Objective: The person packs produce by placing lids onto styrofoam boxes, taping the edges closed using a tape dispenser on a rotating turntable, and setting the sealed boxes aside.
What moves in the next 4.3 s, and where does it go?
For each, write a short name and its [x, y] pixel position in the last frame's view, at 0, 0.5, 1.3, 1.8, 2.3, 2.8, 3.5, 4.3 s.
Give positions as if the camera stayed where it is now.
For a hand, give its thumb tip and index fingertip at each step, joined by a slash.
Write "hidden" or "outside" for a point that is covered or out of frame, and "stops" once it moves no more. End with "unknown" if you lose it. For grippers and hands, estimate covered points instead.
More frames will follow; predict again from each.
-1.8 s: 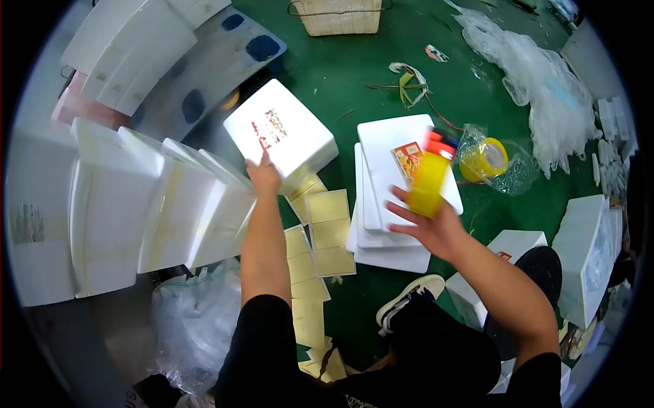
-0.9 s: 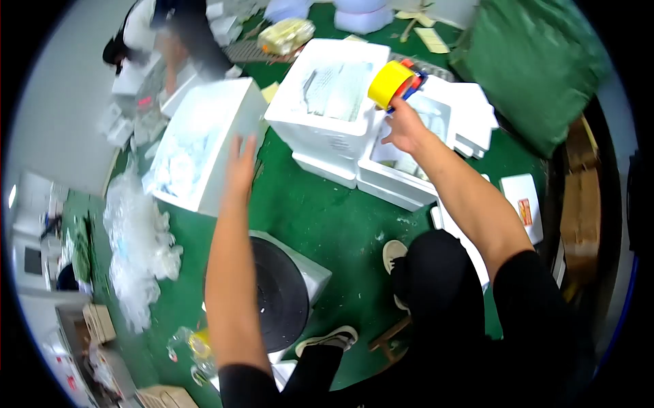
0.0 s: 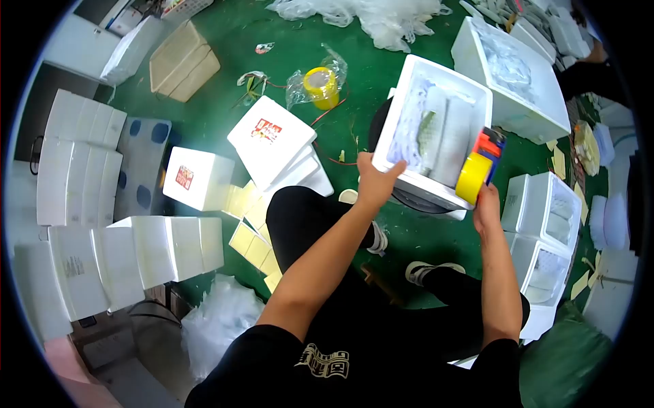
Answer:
tape dispenser with yellow tape: [479, 166] [524, 214] [527, 217] [529, 217] [500, 184] [488, 186] [513, 146] [479, 277]
white styrofoam box: [434, 131] [438, 137] [438, 137] [438, 137] [450, 149] [452, 135] [460, 161] [444, 176]
white foam lid with red label: [270, 137] [269, 138] [371, 53] [428, 118] [443, 122] [433, 114] [463, 120] [454, 140]
round black turntable: [393, 168] [393, 168] [393, 168] [393, 168] [393, 168] [393, 168] [393, 168] [478, 193]
left hand: [401, 166]/[377, 156] [273, 160]/[266, 173] [347, 118]/[337, 83] [403, 134]/[389, 105] [418, 130]/[408, 95] [472, 124]/[474, 99] [483, 156]/[496, 135] [459, 152]/[436, 137]
right hand: [479, 178]/[470, 175] [517, 220]/[517, 212] [528, 226]/[525, 206] [532, 223]/[527, 205] [504, 192]/[500, 180] [496, 192]/[488, 178] [520, 153]/[517, 131] [480, 290]/[490, 261]

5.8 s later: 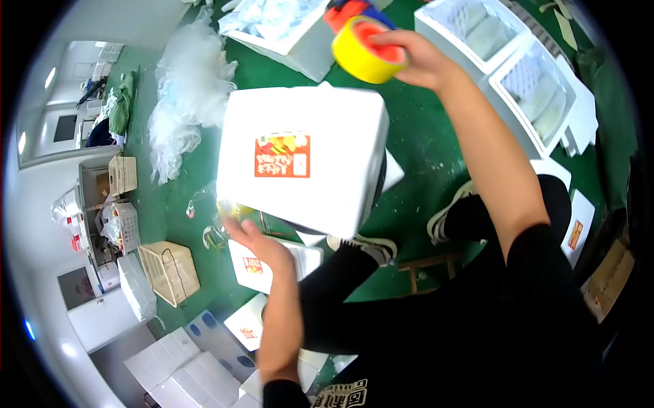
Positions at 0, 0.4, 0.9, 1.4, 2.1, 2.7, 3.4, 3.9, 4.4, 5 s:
tape dispenser with yellow tape: [364, 41] [312, 67] [337, 94] [340, 158] [419, 184] [366, 249] [370, 180] [320, 78] [333, 127] [324, 136]
white styrofoam box: [327, 168] [317, 163] [243, 174] [269, 173] [419, 234] [302, 151] [298, 145] [238, 176] [280, 196] [300, 211]
white foam lid with red label: [289, 158] [266, 178] [273, 209] [299, 209] hidden hidden hidden hidden [226, 215] [277, 182]
round black turntable: [376, 184] [376, 184] [376, 184] [376, 184] [410, 258] [369, 173] [357, 154] stops
left hand: [263, 222]/[262, 198] [232, 224]/[247, 203] [163, 225]/[166, 202] [239, 150]/[231, 102] [332, 165]/[335, 88] [212, 37]/[217, 51] [127, 120]/[128, 118] [245, 200]/[257, 186] [244, 219]/[254, 206] [294, 183]/[281, 133]
right hand: [374, 41]/[356, 42] [319, 69]/[289, 76] [341, 94]/[325, 83] [362, 157]/[331, 132] [438, 205]/[421, 158] [382, 256]/[370, 217] [390, 189]/[371, 154] [324, 91]/[294, 83] [324, 161]/[318, 140] [343, 140]/[316, 120]

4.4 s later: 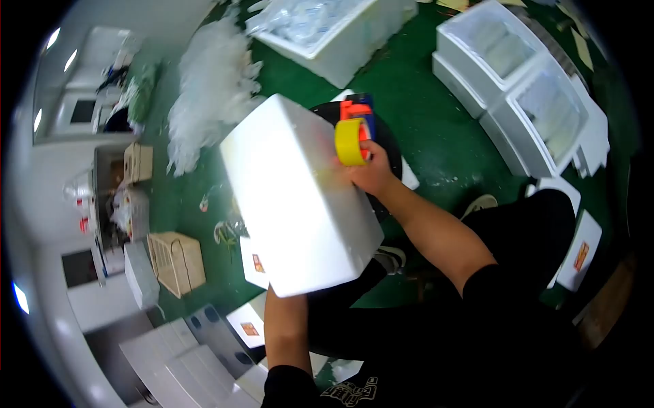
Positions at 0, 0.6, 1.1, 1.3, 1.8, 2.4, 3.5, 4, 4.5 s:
tape dispenser with yellow tape: [355, 133] [346, 141] [471, 216] [429, 223] [390, 237] [405, 209] hidden hidden [576, 184]
white styrofoam box: [298, 196] [318, 210] [304, 140] [299, 161] [334, 160] [299, 159] [351, 291] [383, 273] [397, 295]
white foam lid with red label: [243, 209] [294, 183] [340, 160] [339, 171] [334, 206] [322, 195] [467, 278] [511, 246] [447, 323]
round black turntable: [373, 153] [373, 153] [370, 190] [350, 179] [362, 180] [339, 166] stops
left hand: [260, 215]/[271, 204] [315, 182]/[306, 134] [245, 120]/[233, 131] [244, 174]/[234, 188] [319, 100]/[297, 78] [178, 173]/[179, 162] [221, 348]/[218, 308] [226, 383]/[221, 319] [294, 329]/[290, 313]
right hand: [344, 165]/[339, 145] [363, 146]/[339, 125] [482, 232]/[480, 196] [444, 235]/[439, 198] [405, 246]/[400, 213] [421, 211]/[402, 185] [484, 219]/[458, 203] [483, 221]/[456, 209] [509, 201]/[481, 188]

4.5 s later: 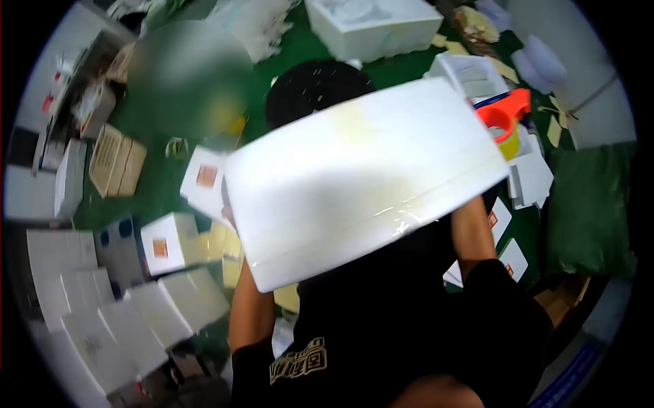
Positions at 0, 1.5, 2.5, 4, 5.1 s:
tape dispenser with yellow tape: [503, 122] [163, 195] [534, 170] [366, 71] [399, 49]
white styrofoam box: [358, 173] [147, 239] hidden [160, 238] [160, 238]
white foam lid with red label: [393, 226] [142, 239] hidden [140, 245] [140, 245]
white styrofoam box: [492, 134] [492, 134] [492, 134] [304, 87] [302, 74]
white foam lid with red label: [206, 178] [206, 178] [206, 178] [206, 178] [205, 98]
left hand: [247, 185]/[245, 177] [115, 239]/[119, 244] [387, 83]/[388, 79] [292, 127]/[270, 122] [189, 139]/[175, 123]
right hand: [455, 123]/[436, 117] [164, 203]/[166, 206] [528, 171]/[523, 167] [363, 79]/[364, 75] [392, 49]/[382, 42]

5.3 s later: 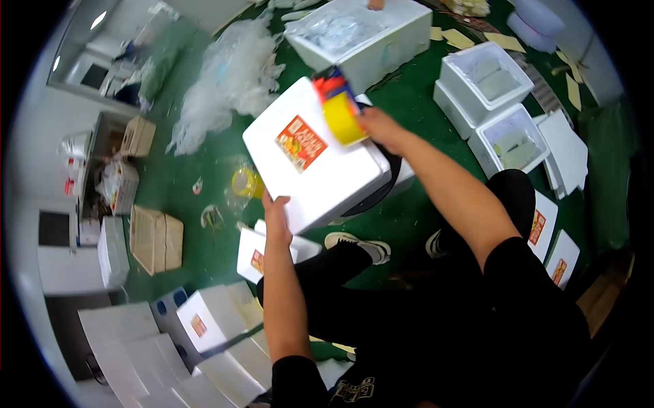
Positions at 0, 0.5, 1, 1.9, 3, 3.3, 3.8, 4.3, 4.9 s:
tape dispenser with yellow tape: [340, 107] [380, 117] [397, 111] [462, 194] [401, 221] [383, 207] [360, 207] [440, 230] [474, 178]
white styrofoam box: [342, 178] [354, 139] [352, 145] [364, 159] [355, 142] [348, 134] [334, 123] [358, 145] [369, 139]
white foam lid with red label: [312, 151] [314, 147] [308, 140] [313, 157] [317, 113] [312, 110] [293, 98] [327, 115] [338, 119]
round black turntable: [380, 184] [380, 184] [380, 184] [405, 150] [413, 175] [414, 169] [414, 169] [379, 185] [345, 180]
left hand: [285, 197]/[271, 185] [301, 147]/[290, 125] [332, 130]/[329, 109] [322, 116]/[301, 123] [379, 88]/[370, 84] [372, 82]/[360, 79] [355, 78]/[335, 76] [357, 188]/[364, 150] [376, 166]/[363, 143]
right hand: [348, 119]/[343, 121] [378, 125]/[365, 123] [402, 117]/[400, 108] [477, 201]/[464, 176] [413, 229]/[403, 201] [395, 204]/[381, 186] [372, 207]/[365, 202] [454, 230]/[435, 214] [478, 184]/[459, 172]

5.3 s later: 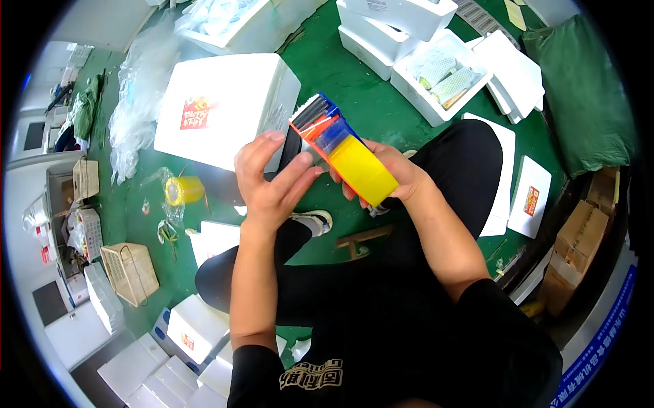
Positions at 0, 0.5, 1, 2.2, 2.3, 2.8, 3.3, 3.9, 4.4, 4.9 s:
tape dispenser with yellow tape: [345, 151] [326, 193] [337, 111] [220, 36] [223, 39] [240, 58] [281, 83] [253, 79] [374, 153] [343, 159]
white styrofoam box: [271, 107] [271, 107] [271, 107] [206, 104] [207, 96] [203, 143] [253, 134] [251, 152] [268, 129] [259, 145]
white foam lid with red label: [209, 110] [209, 110] [209, 110] [220, 142] [220, 136] [179, 155] [207, 137] [207, 131] [218, 135] [213, 122]
round black turntable: [286, 151] [286, 151] [286, 151] [286, 151] [286, 151] [286, 151] [286, 151] [286, 151] [282, 163] [339, 128]
left hand: [315, 171]/[304, 157] [262, 145]/[261, 136] [234, 195]/[236, 190] [200, 191]/[188, 179] [198, 189]/[186, 179] [140, 173]/[120, 173] [203, 126]/[200, 97] [234, 119]/[224, 93] [196, 90]/[182, 108] [251, 146]/[244, 113]
right hand: [356, 158]/[331, 153] [341, 202]/[313, 185] [342, 111]/[306, 112] [219, 57]/[211, 66] [216, 58]/[208, 67] [234, 70]/[220, 76] [285, 81]/[292, 82] [269, 78]/[260, 62] [393, 158]/[376, 130] [364, 165]/[350, 138]

